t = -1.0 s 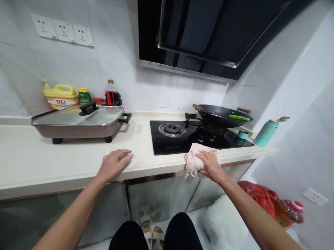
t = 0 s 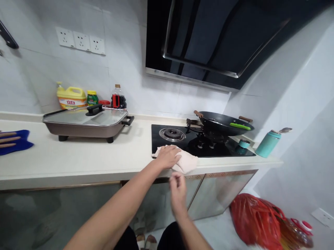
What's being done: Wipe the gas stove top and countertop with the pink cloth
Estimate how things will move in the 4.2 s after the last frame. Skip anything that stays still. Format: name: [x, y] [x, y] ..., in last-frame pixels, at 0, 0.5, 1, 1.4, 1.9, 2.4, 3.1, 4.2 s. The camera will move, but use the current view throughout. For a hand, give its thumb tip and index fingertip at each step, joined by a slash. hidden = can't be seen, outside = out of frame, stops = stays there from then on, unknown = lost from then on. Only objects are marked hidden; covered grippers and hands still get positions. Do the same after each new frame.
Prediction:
pink cloth: [177, 160] [178, 158] [178, 160] [179, 157] [181, 146] [169, 147] [188, 160] [85, 173]
left hand: [181, 155]/[181, 151] [183, 156]/[180, 152] [193, 168]/[184, 157] [189, 156]/[190, 152] [198, 145]/[195, 139] [184, 143]/[182, 141] [203, 158]/[202, 155] [95, 177]/[95, 158]
right hand: [172, 174]/[168, 174] [93, 247]/[83, 233] [210, 179]/[209, 170] [210, 150]/[209, 152] [209, 152]/[209, 153] [210, 153]/[209, 153] stops

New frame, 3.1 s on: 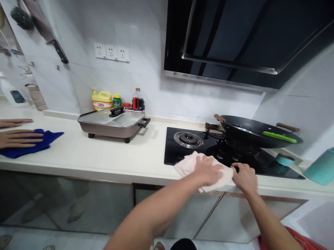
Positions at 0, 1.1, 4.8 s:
pink cloth: [205, 172] [104, 169] [148, 182]
left hand: [224, 173]/[223, 168] [111, 174]/[113, 156] [147, 191]/[153, 171]

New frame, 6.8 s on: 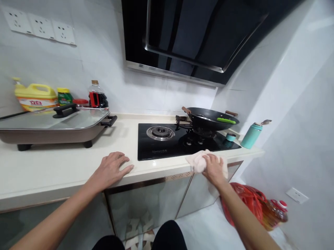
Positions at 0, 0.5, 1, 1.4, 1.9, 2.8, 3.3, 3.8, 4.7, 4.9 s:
pink cloth: [206, 164] [164, 170] [219, 158] [223, 148] [203, 150] [141, 155] [144, 157] [177, 157] [131, 166] [111, 171]
left hand: [132, 166]/[129, 163] [129, 166]/[127, 163] [129, 168]/[127, 163] [129, 168]/[126, 163] [129, 167]/[127, 162] [129, 163]/[129, 151] [166, 158]/[160, 149] [198, 167]/[189, 151] [140, 172]/[143, 158] [122, 174]/[128, 162]
right hand: [206, 170]/[202, 157] [169, 179]/[163, 164] [223, 158]/[219, 152] [218, 141]/[226, 136] unknown

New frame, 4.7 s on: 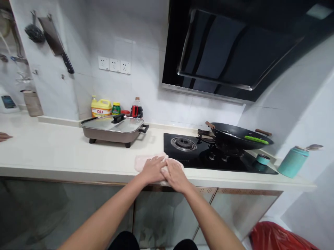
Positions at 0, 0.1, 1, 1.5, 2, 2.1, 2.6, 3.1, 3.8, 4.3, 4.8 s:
pink cloth: [158, 167] [144, 167] [198, 172] [176, 173] [121, 174] [115, 176] [127, 178] [80, 204] [78, 230] [84, 237] [105, 207]
left hand: [166, 174]/[169, 162] [151, 173]/[156, 163] [219, 191]/[213, 176] [188, 186]/[188, 177] [127, 190]/[133, 172] [128, 192]/[133, 170] [134, 176]/[135, 168] [73, 189]/[80, 188] [52, 193]/[76, 184] [68, 221]/[98, 201] unknown
right hand: [161, 170]/[164, 160] [148, 172]/[151, 161] [217, 176]/[211, 172] [188, 178]/[186, 172] [124, 194]/[127, 168] [129, 193]/[130, 166] [146, 200]/[139, 174] [97, 216]/[87, 210] [59, 236]/[48, 237] [95, 202]/[94, 192] [119, 194]/[125, 190]

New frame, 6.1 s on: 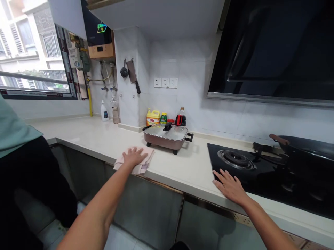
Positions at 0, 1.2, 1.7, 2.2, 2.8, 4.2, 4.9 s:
pink cloth: [136, 161] [152, 173] [152, 172] [197, 190] [196, 157] [256, 193] [191, 161]
left hand: [149, 153]/[144, 149] [148, 183]/[154, 166] [151, 184]/[154, 169] [203, 200]/[198, 177] [205, 153]/[195, 146] [286, 203]/[281, 189] [199, 158]/[192, 151]
right hand: [215, 181]/[213, 172] [217, 182]/[214, 174] [216, 182]/[214, 174] [228, 179]/[222, 176] [256, 194]/[252, 185] [279, 185]/[270, 182] [268, 186]/[264, 188]

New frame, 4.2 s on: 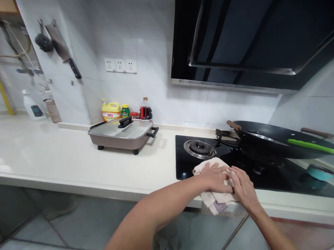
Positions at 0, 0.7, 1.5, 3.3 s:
pink cloth: [214, 184] [154, 162] [208, 191] [220, 154]
left hand: [236, 190]/[234, 175] [162, 157]/[157, 150] [228, 214]/[223, 186] [148, 175]/[147, 170]
right hand: [232, 173]/[226, 170] [223, 174]/[221, 175] [224, 173]/[220, 173] [214, 144]/[217, 145]

